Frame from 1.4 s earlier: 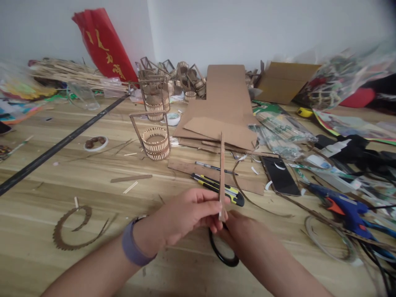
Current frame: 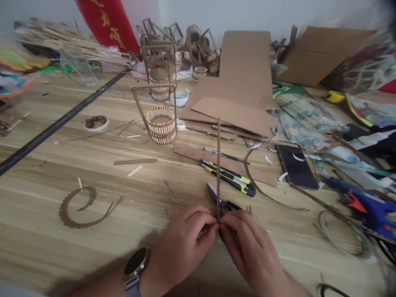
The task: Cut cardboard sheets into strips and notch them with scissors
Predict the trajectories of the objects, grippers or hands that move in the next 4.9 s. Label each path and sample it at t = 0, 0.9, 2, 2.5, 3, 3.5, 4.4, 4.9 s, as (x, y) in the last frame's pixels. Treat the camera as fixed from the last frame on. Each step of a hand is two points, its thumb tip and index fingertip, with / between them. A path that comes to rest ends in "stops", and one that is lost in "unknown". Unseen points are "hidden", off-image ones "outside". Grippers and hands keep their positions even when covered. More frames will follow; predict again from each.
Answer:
corrugated cardboard strip: (218, 171) (209, 183) (220, 172) (221, 180) (218, 180) (222, 180) (220, 187) (220, 187)
thin curled cardboard liner strip: hidden hidden hidden hidden hidden hidden (248, 220) (245, 238)
left hand: (210, 222)/(217, 231) (206, 233)/(216, 242) (207, 215)/(214, 227) (212, 231)/(215, 245) (215, 230)/(217, 237) (214, 228)/(217, 244) (215, 229)/(214, 247) (217, 227)/(219, 244)
right hand: (226, 222)/(219, 225) (242, 231)/(239, 242) (228, 263)/(224, 237) (226, 230)/(221, 236) (230, 225)/(228, 231) (238, 222)/(232, 229) (237, 217)/(231, 223) (228, 227)/(225, 230)

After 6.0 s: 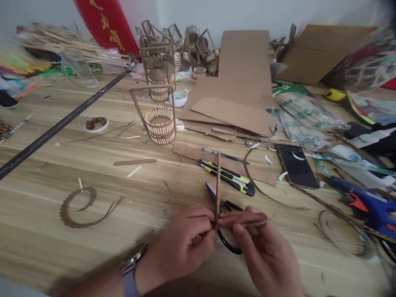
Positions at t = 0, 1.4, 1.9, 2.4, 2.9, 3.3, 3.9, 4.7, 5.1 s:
corrugated cardboard strip: (218, 191) (215, 192) (214, 191) (209, 196) (213, 198) (215, 198) (213, 198) (218, 202) (214, 204)
thin curled cardboard liner strip: (251, 224) (264, 223) (270, 237) (264, 233) (272, 219) (283, 244) (294, 236) (300, 228) (301, 229)
left hand: (213, 230)/(210, 249) (210, 228)/(205, 247) (211, 225)/(209, 241) (213, 225)/(210, 238) (209, 229)/(203, 243) (207, 225)/(203, 242) (208, 227)/(206, 242) (208, 228)/(205, 246) (214, 228)/(208, 241)
right hand: (234, 221)/(226, 224) (230, 223)/(227, 227) (231, 229)/(227, 228) (238, 227)/(228, 223) (236, 223)/(228, 226) (224, 230)/(225, 233) (230, 227)/(227, 227) (232, 226)/(227, 227) (234, 231)/(227, 230)

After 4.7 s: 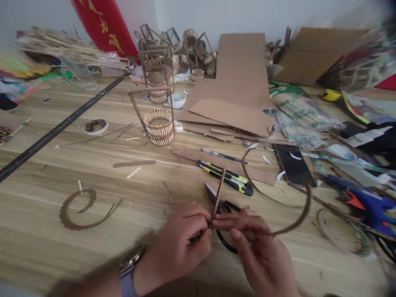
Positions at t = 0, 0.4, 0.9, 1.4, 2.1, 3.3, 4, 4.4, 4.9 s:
corrugated cardboard strip: (217, 202) (213, 203) (213, 207) (213, 208) (213, 208) (211, 216) (211, 221) (213, 219) (209, 224)
thin curled cardboard liner strip: (296, 225) (297, 226) (272, 210) (295, 216) (290, 228) (306, 231) (303, 231) (341, 246) (315, 238)
right hand: (230, 225)/(225, 227) (232, 230)/(225, 229) (237, 222)/(227, 225) (227, 229)/(226, 235) (225, 234)/(231, 240) (234, 230)/(232, 235) (233, 234)/(233, 237) (230, 236)/(225, 240) (223, 237)/(227, 242)

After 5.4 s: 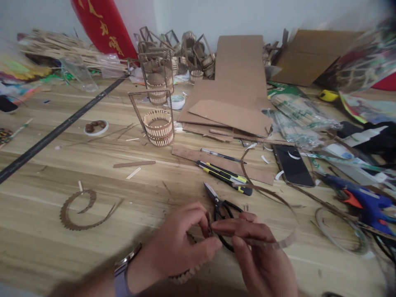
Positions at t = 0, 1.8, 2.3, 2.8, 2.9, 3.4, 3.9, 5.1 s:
corrugated cardboard strip: (189, 271) (94, 208) (67, 194) (87, 217) stops
thin curled cardboard liner strip: (293, 231) (271, 174) (278, 199) (275, 189) stops
printed cardboard strip: (236, 136) (236, 136) (236, 136) (241, 136) (240, 138) (228, 174) (212, 179) (201, 174)
left hand: (211, 235)/(203, 241) (136, 173)/(125, 183) (146, 176)/(152, 169) (170, 201)/(179, 206) (171, 196)/(179, 200) (208, 212)/(194, 211) (212, 211)/(204, 208) (216, 222)/(207, 213)
right hand: (233, 233)/(231, 236) (285, 208)/(283, 204) (265, 172)/(266, 177) (236, 146)/(238, 140) (236, 145)/(237, 142) (225, 177)/(220, 178) (220, 234)/(214, 231) (220, 227)/(215, 231)

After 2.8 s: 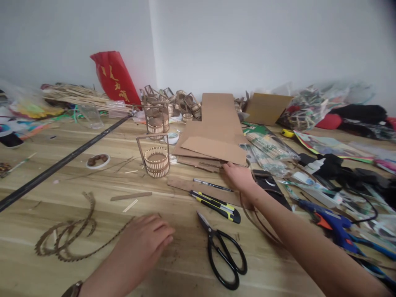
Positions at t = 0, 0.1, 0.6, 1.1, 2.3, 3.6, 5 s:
printed cardboard strip: (226, 167) (225, 169) (215, 202) (203, 207) (194, 202) (236, 224) (122, 250)
left hand: (166, 232)/(174, 238) (167, 227)/(174, 231) (200, 236)/(188, 240) (204, 237)/(198, 238) (209, 251)/(200, 243) (249, 285)/outside (203, 243)/(195, 245)
right hand: (223, 176)/(224, 170) (222, 175)/(223, 172) (213, 204)/(209, 206) (211, 261)/(206, 259) (212, 256)/(208, 261) (238, 232)/(234, 210) (221, 250)/(216, 233)

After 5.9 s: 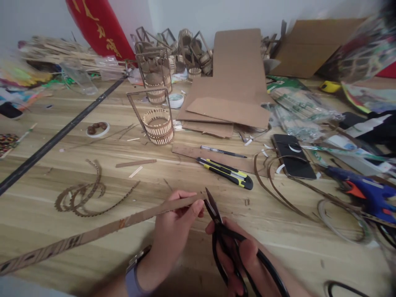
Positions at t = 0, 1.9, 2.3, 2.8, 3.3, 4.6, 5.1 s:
black scissors: (224, 235) hidden (225, 201) (228, 205) stops
printed cardboard strip: (118, 225) (119, 235) (166, 187) (208, 183) (209, 183) (205, 179) (207, 176)
black smartphone: (293, 156) (293, 156) (293, 156) (293, 156) (293, 156) hidden (283, 147)
left hand: (202, 199)/(198, 201) (202, 205)/(200, 206) (233, 248)/(223, 264) (235, 213)/(221, 244) (229, 212)/(218, 239) (227, 217)/(217, 237) (227, 222)/(217, 234)

